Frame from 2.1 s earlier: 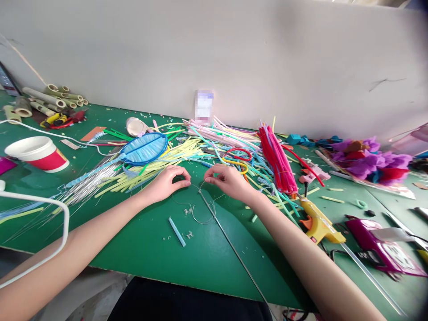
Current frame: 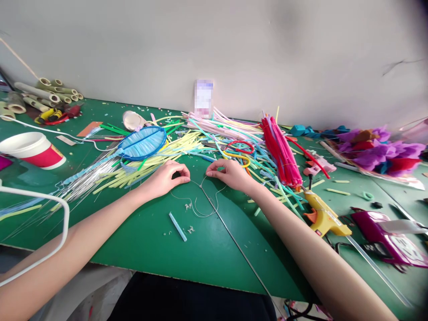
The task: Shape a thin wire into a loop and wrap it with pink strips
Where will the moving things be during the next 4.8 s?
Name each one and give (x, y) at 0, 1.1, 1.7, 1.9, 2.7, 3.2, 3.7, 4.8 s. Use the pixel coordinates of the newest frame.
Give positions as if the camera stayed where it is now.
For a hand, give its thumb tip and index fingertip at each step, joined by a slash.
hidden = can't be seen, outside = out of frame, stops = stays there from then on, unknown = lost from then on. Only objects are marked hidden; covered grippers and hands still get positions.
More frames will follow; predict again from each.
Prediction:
left hand: (191, 179)/(188, 181) (191, 179)/(188, 180) (191, 179)/(188, 180) (192, 180)/(188, 181) (189, 188)/(189, 174) (197, 211)/(200, 181) stops
right hand: (208, 173)/(207, 175) (208, 173)/(207, 175) (208, 174)/(207, 176) (208, 174)/(207, 176) (206, 188)/(209, 174) (207, 215)/(207, 180) (208, 193)/(204, 172) (206, 209)/(198, 178)

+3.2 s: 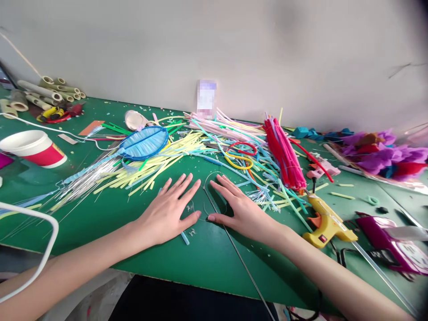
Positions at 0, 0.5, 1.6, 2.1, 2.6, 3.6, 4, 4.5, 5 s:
right hand: (209, 218)/(209, 182) (210, 196)/(206, 174) (208, 212)/(200, 180) (208, 212)/(200, 180) (207, 213)/(199, 181) (232, 212)/(221, 212) (227, 209)/(223, 210) (221, 213)/(216, 208) (221, 210)/(216, 211)

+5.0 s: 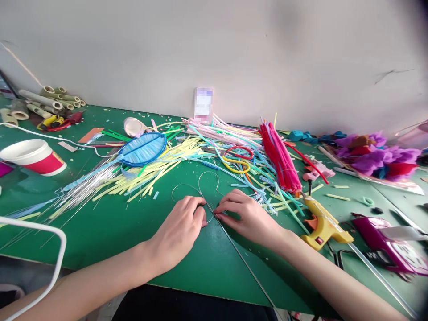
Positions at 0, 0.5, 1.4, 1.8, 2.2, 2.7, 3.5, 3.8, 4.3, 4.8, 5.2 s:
left hand: (200, 218)/(202, 224) (198, 220)/(198, 226) (195, 209)/(201, 194) (197, 214)/(203, 193) (199, 218)/(203, 193) (196, 204)/(199, 185) (197, 209)/(201, 186) (198, 211)/(201, 187) (200, 217)/(202, 188) stops
right hand: (219, 214)/(214, 214) (222, 213)/(218, 214) (219, 207)/(214, 205) (218, 206)/(212, 203) (217, 206)/(212, 203) (218, 202)/(212, 201) (207, 187)/(202, 189) (205, 185)/(201, 188) stops

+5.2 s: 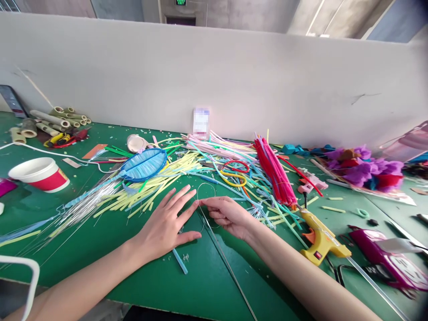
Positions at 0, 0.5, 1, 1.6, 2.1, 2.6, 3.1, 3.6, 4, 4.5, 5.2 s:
thin looped wire with long straight stem: (205, 217) (207, 215) (206, 215) (201, 218) (200, 221) (197, 221) (196, 219) stops
left hand: (199, 235)/(202, 203) (197, 229)/(203, 202) (187, 211)/(199, 198) (190, 207)/(192, 205) (189, 202)/(188, 200) (191, 206)/(188, 210) (193, 208)/(188, 212) (192, 207)/(189, 214) (193, 207)/(189, 212) (191, 205)/(189, 212) (190, 204)/(188, 211)
right hand: (202, 201)/(197, 204) (199, 200)/(197, 204) (196, 202)/(198, 207) (195, 207)/(193, 210) (194, 213)/(193, 213) (196, 215)/(196, 219) (198, 216)/(198, 222) (193, 212)/(197, 225) (194, 209)/(190, 219) (190, 207)/(190, 217) (191, 206)/(188, 216)

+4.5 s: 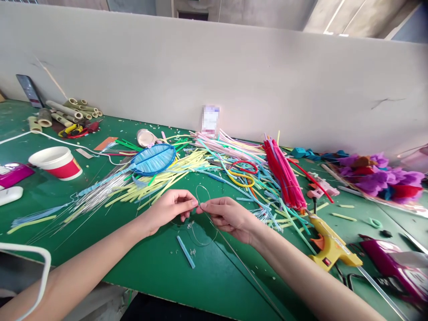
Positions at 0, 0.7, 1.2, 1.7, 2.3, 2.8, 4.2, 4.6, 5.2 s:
thin looped wire with long straight stem: (204, 213) (205, 213) (204, 214) (204, 215) (224, 185) (278, 113) (231, 189) (233, 189) (233, 194)
left hand: (202, 202)/(198, 208) (200, 201)/(197, 207) (200, 200)/(195, 207) (200, 200)/(196, 207) (165, 162)/(168, 162) (214, 108)/(232, 121) (241, 185)/(226, 186) (233, 173)/(218, 176) (244, 188)/(216, 181)
right hand: (200, 204)/(199, 213) (201, 203)/(197, 212) (197, 204)/(200, 212) (198, 204)/(201, 213) (214, 165)/(216, 177) (310, 60)/(288, 84) (246, 160)/(243, 166) stops

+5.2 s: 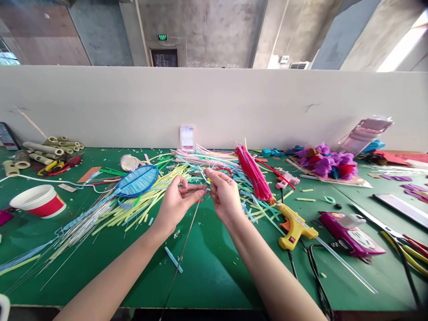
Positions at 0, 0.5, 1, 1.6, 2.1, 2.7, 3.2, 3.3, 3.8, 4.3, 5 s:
thin looped wire with long straight stem: (201, 196) (201, 197) (201, 195) (199, 195) (200, 195) (198, 196) (190, 188) (190, 185) (191, 184) (200, 207) (204, 217)
left hand: (207, 190)/(187, 188) (206, 191)/(195, 194) (204, 191)/(196, 192) (202, 190)/(199, 186) (205, 191)/(200, 188) (205, 190)/(198, 189) (195, 184)/(188, 183) (192, 183)/(185, 181) (185, 187)/(180, 183) (196, 205)/(193, 191) (195, 208)/(191, 198)
right hand: (206, 169)/(209, 174) (206, 170)/(208, 175) (204, 170)/(207, 175) (204, 169)/(205, 177) (203, 171)/(204, 177) (202, 171)/(204, 178) (212, 163)/(202, 175) (218, 161)/(206, 173) (244, 172)/(235, 170) (212, 195)/(212, 198) (206, 204)/(207, 206)

